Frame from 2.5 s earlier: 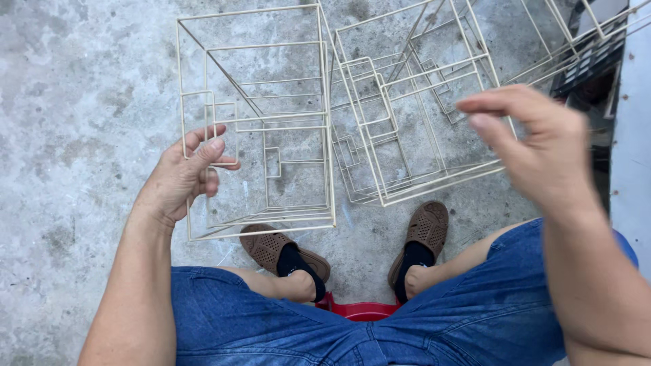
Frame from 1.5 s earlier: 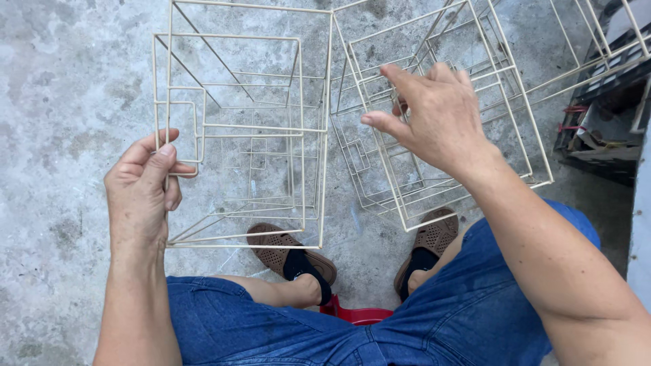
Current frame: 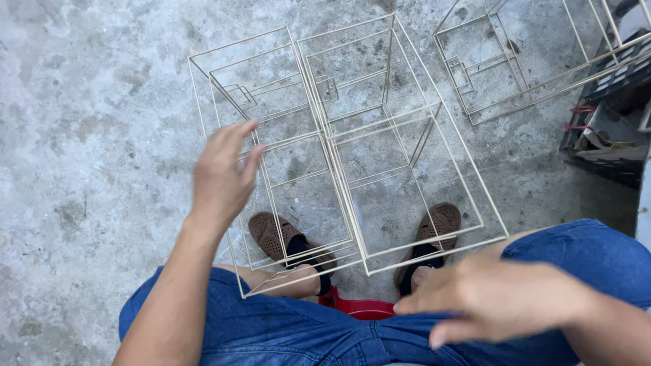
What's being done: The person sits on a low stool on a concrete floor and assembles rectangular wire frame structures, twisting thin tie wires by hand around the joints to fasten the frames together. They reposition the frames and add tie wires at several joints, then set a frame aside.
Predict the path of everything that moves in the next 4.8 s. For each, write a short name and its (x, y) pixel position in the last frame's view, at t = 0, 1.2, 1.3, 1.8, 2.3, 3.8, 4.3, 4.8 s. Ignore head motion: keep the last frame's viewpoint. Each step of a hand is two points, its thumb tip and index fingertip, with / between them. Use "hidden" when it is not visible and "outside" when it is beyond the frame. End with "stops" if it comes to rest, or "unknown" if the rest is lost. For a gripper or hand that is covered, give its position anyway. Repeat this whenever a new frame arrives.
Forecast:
large rectangular wire frame: (277, 168) (301, 157) (305, 156) (313, 188) stops
smaller rectangular wire frame: (280, 158) (304, 152) (307, 154) (308, 188) stops
nested pair of wire frames: (392, 142) (420, 122) (422, 126) (415, 140) stops
left hand: (258, 147)/(250, 125) (337, 154)/(336, 151) (336, 165)/(334, 159) (337, 167)/(343, 151) (359, 155)/(360, 152) (361, 157)/(364, 150) (365, 158)/(364, 156) (360, 156)/(359, 157)
right hand: (439, 326)/(407, 292) (426, 100)/(411, 119) (421, 106)/(411, 123) (412, 125)/(405, 138) (408, 126)/(407, 138) (369, 152)/(374, 152) (374, 152)/(378, 148) (368, 156)/(375, 152)

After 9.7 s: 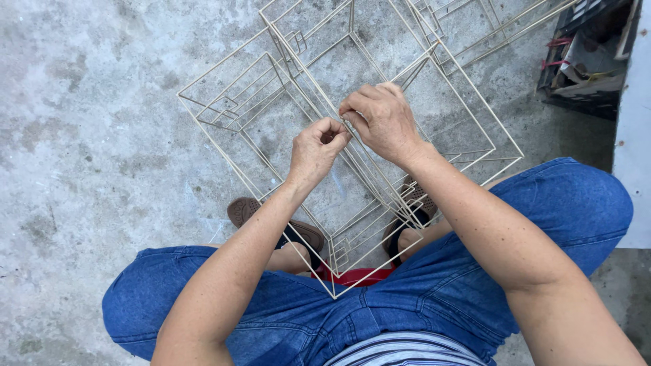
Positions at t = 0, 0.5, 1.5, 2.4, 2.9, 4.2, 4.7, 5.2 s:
large rectangular wire frame: (293, 164) (294, 165) (291, 165) (293, 163) (292, 149) (300, 172) (243, 130) (256, 142)
smaller rectangular wire frame: (292, 168) (292, 168) (292, 168) (292, 168) (292, 168) (301, 167) (246, 129) (252, 143)
nested pair of wire frames: (387, 102) (387, 101) (385, 102) (391, 93) (391, 93) (389, 92) (398, 27) (361, 58)
left hand: (348, 136)/(346, 135) (347, 138)/(348, 137) (335, 133)/(331, 134) (311, 145)/(311, 143) (339, 148)/(340, 126) (214, 111)/(225, 103) (120, 78)/(123, 63) (154, 105)/(156, 87)
right hand: (347, 113)/(347, 113) (348, 109)/(347, 112) (348, 115)/(345, 114) (340, 137)/(326, 116) (362, 127)/(357, 124) (345, 135)/(343, 103) (370, 48)/(356, 34) (308, 59)/(297, 53)

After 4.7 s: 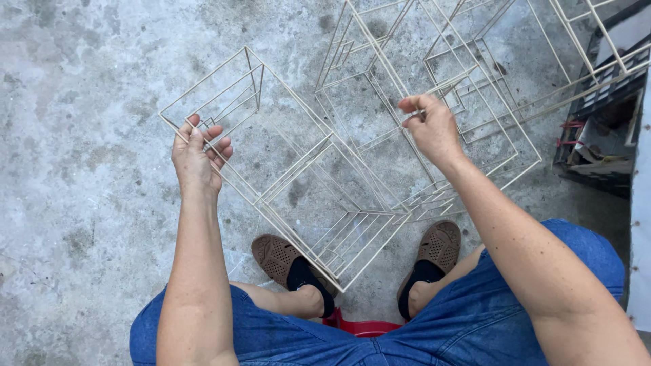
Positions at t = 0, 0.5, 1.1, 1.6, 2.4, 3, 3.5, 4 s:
large rectangular wire frame: (283, 171) (294, 183) (243, 154) (250, 152) hidden hidden (292, 73) outside
smaller rectangular wire frame: (290, 171) (298, 184) (242, 177) (220, 204) (311, 137) stops
nested pair of wire frames: (427, 102) (394, 123) (396, 131) stops
left hand: (194, 119)/(198, 108) (218, 144)/(222, 130) (159, 158)/(182, 142) (108, 160)/(144, 181) unknown
right hand: (402, 116)/(391, 104) (350, 120)/(340, 114) (315, 156)/(306, 142) (353, 126)/(339, 102) (305, 177)/(288, 169) (319, 156)/(325, 84) (436, 139)/(413, 91) (650, 126)/(597, 131)

